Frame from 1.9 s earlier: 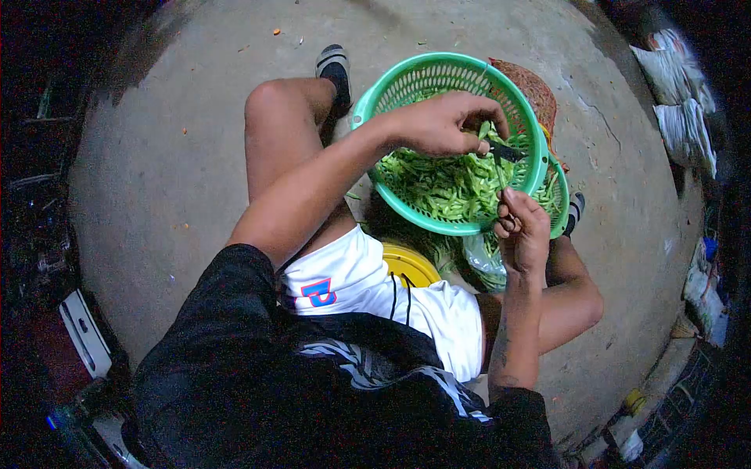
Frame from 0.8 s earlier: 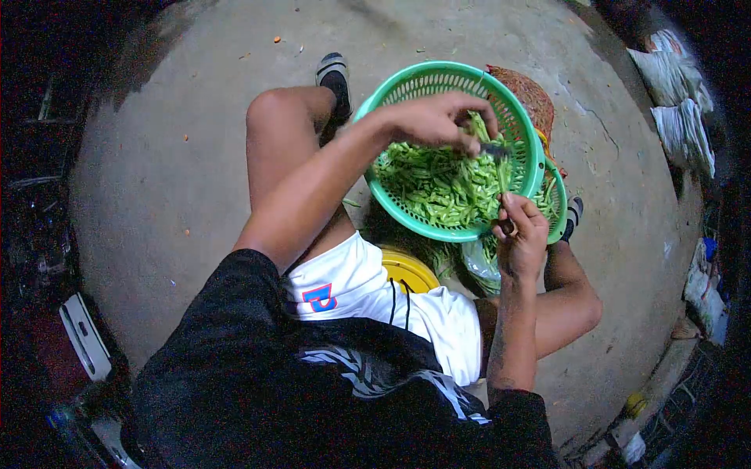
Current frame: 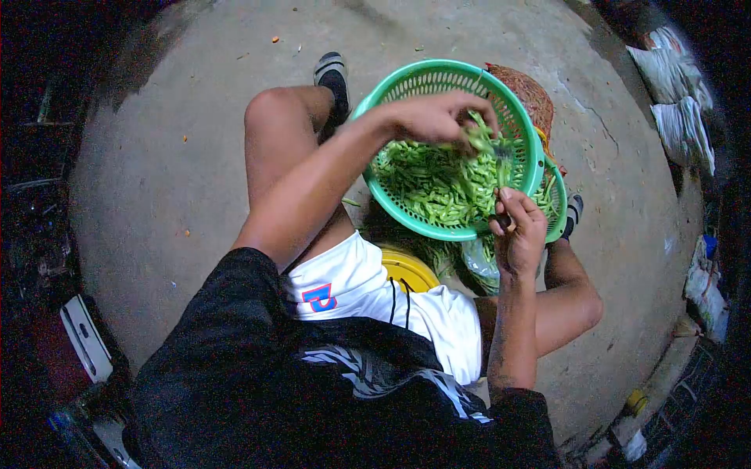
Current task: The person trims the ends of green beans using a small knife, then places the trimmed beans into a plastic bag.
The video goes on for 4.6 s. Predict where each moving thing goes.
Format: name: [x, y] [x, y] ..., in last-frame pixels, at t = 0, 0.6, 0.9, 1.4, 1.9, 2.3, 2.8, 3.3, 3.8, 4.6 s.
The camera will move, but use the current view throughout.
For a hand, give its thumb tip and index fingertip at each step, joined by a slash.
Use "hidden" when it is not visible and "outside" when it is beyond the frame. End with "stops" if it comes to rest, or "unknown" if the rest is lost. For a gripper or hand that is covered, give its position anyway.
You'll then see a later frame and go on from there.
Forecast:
small knife with yellow handle: [488, 148] [482, 151] [488, 151] [465, 119] [488, 51] [490, 109] [486, 96] [469, 121] [445, 140] [491, 149]
bunch of whole green beans: hidden hidden hidden hidden hidden hidden [521, 198] [514, 211] [541, 202] [515, 212]
left hand: [472, 155]/[494, 143] [477, 162]/[492, 148] [478, 159]/[497, 148] [460, 124]/[467, 104] [479, 59]/[478, 51] [480, 114]/[497, 97] [476, 98]/[489, 86] [454, 121]/[480, 109] [423, 139]/[449, 124] [486, 153]/[500, 135]
right hand: [506, 194]/[502, 192] [506, 194]/[502, 189] [499, 195]/[493, 194] [553, 187]/[563, 175] [457, 141]/[468, 128] [574, 157]/[577, 146] [494, 217]/[503, 197] [522, 212]/[527, 199] [547, 188]/[553, 187] [527, 170]/[519, 163]

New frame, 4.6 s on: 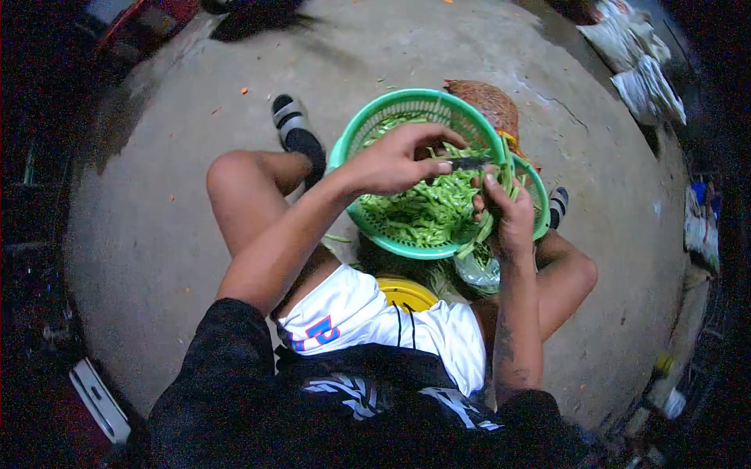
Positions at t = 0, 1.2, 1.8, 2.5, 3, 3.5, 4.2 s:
small knife with yellow handle: [455, 164] [451, 181] [445, 172] [445, 177] [452, 194] [444, 179] [443, 153]
bunch of whole green beans: [490, 213] [482, 248] [480, 248] [475, 247] [471, 247] [468, 248] [461, 247]
left hand: [451, 169]/[462, 150] [448, 187]/[455, 168] [439, 180]/[451, 160] [439, 184]/[452, 165] [442, 204]/[455, 188] [437, 191]/[451, 173] [439, 162]/[451, 147]
right hand: [491, 176]/[484, 170] [475, 210]/[474, 214] [479, 211]/[480, 214] [475, 206]/[476, 210] [472, 203]/[473, 204] [465, 202]/[467, 200] [456, 199]/[441, 192]

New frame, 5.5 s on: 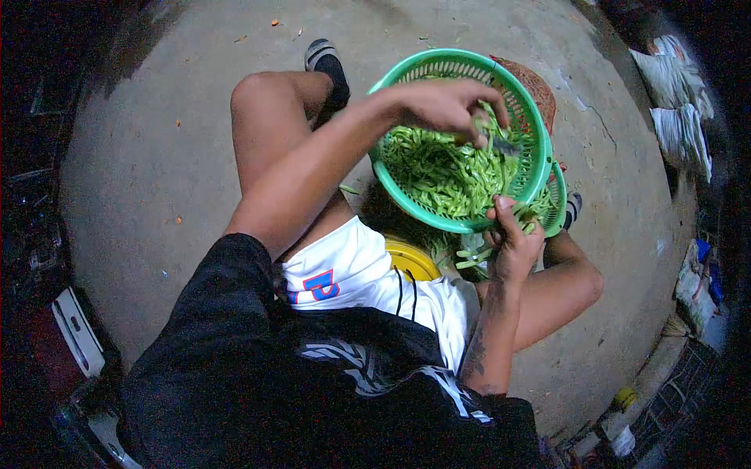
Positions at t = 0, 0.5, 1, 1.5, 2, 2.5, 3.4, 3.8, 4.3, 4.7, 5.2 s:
small knife with yellow handle: [495, 143] [493, 160] [488, 130] [497, 169] [491, 156] [489, 138] [488, 148] [490, 131] [491, 141] [502, 138] [495, 130]
bunch of whole green beans: [498, 240] [495, 238] [495, 239] [489, 237] [489, 237] [489, 225] [483, 230] [499, 242] [502, 249] [505, 245] [507, 245]
left hand: [485, 149]/[500, 130] [482, 166]/[498, 152] [477, 142]/[491, 125] [480, 174]/[498, 160] [479, 169]/[499, 157] [477, 143]/[497, 131] [478, 150]/[500, 137] [480, 139]/[502, 124] [479, 146]/[499, 129] [494, 146]/[507, 132] [490, 143]/[503, 128]
right hand: [504, 198]/[503, 200] [500, 194]/[500, 197] [504, 197]/[503, 197] [506, 191]/[500, 187] [505, 191]/[500, 188] [508, 180]/[493, 162] [489, 180]/[480, 175] [513, 195]/[500, 194] [509, 207]/[504, 208] [517, 205]/[511, 205] [522, 208]/[515, 207]

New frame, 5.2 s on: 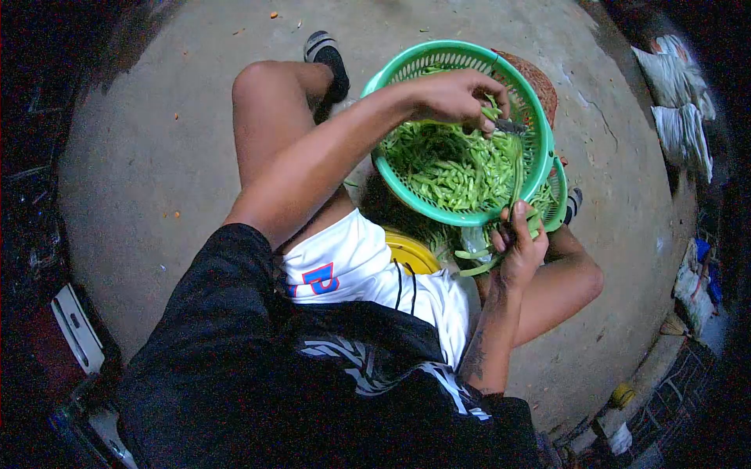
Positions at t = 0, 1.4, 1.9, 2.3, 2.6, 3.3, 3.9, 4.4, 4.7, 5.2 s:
small knife with yellow handle: [498, 124] [493, 153] [502, 174] [499, 179] [496, 166] [494, 136] [487, 156] [491, 139] [494, 155] [492, 145]
bunch of whole green beans: [508, 240] [499, 242] [495, 242] [494, 242] [495, 244] [503, 227] [490, 230] [495, 244] stops
left hand: [493, 138]/[505, 123] [486, 160]/[508, 152] [491, 174]/[509, 162] [490, 183]/[506, 170] [486, 169]/[500, 159] [482, 143]/[503, 134] [475, 163]/[496, 159] [479, 146]/[497, 136] [476, 156]/[498, 146] [479, 152]/[496, 140]
right hand: [524, 204]/[516, 203] [516, 197]/[509, 194] [513, 193]/[504, 196] [513, 193]/[506, 195] [513, 193]/[505, 197] [523, 183]/[505, 166] [498, 189]/[487, 184] [509, 202]/[498, 198] [503, 202]/[491, 199] [509, 206]/[495, 200]

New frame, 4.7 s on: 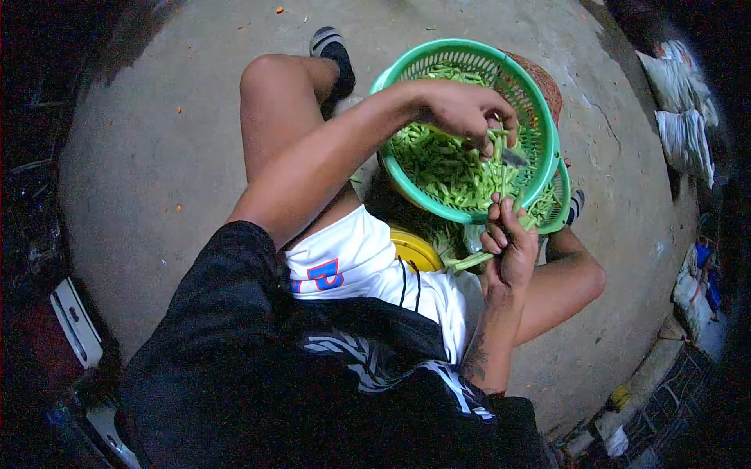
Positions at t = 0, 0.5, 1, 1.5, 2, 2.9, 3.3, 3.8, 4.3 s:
small knife with yellow handle: [501, 154] [499, 144] [499, 152] [502, 164] [498, 143] [499, 157] [497, 148] [497, 144] [496, 121]
left hand: [484, 155]/[505, 145] [487, 151]/[503, 139] [488, 156]/[507, 148] [491, 169]/[510, 158] [488, 152]/[503, 143] [492, 165]/[511, 157] [488, 156]/[505, 151] [485, 154]/[504, 148] [486, 137]/[502, 125]
right hand: [510, 201]/[497, 198] [515, 205]/[501, 199] [518, 199]/[503, 195] [514, 199]/[501, 194] [517, 196]/[505, 190] [516, 193]/[507, 191] [511, 191]/[502, 182] [514, 197]/[496, 190] [512, 208]/[500, 206]

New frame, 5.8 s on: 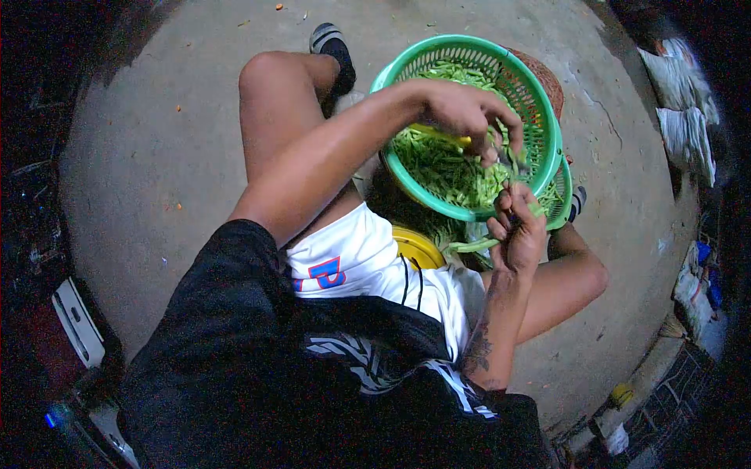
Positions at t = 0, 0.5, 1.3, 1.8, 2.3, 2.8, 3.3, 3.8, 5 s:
small knife with yellow handle: [501, 159] [500, 113] [505, 134] [497, 112] [499, 124] [502, 164] [499, 134] [503, 162] [502, 162]
bunch of whole green beans: [500, 237] [512, 201] [502, 190] [515, 190] [514, 193] [507, 199] [509, 199] [509, 191] [510, 184]
left hand: [490, 167]/[511, 161] [494, 129]/[507, 118] [497, 144]/[515, 135] [492, 130]/[508, 119] [488, 133]/[504, 122] [487, 166]/[511, 153] [488, 142]/[511, 134] [490, 158]/[512, 152] [491, 171]/[510, 162]
right hand: [519, 189]/[514, 186] [544, 163]/[525, 147] [511, 171]/[499, 167] [527, 192]/[513, 188] stops

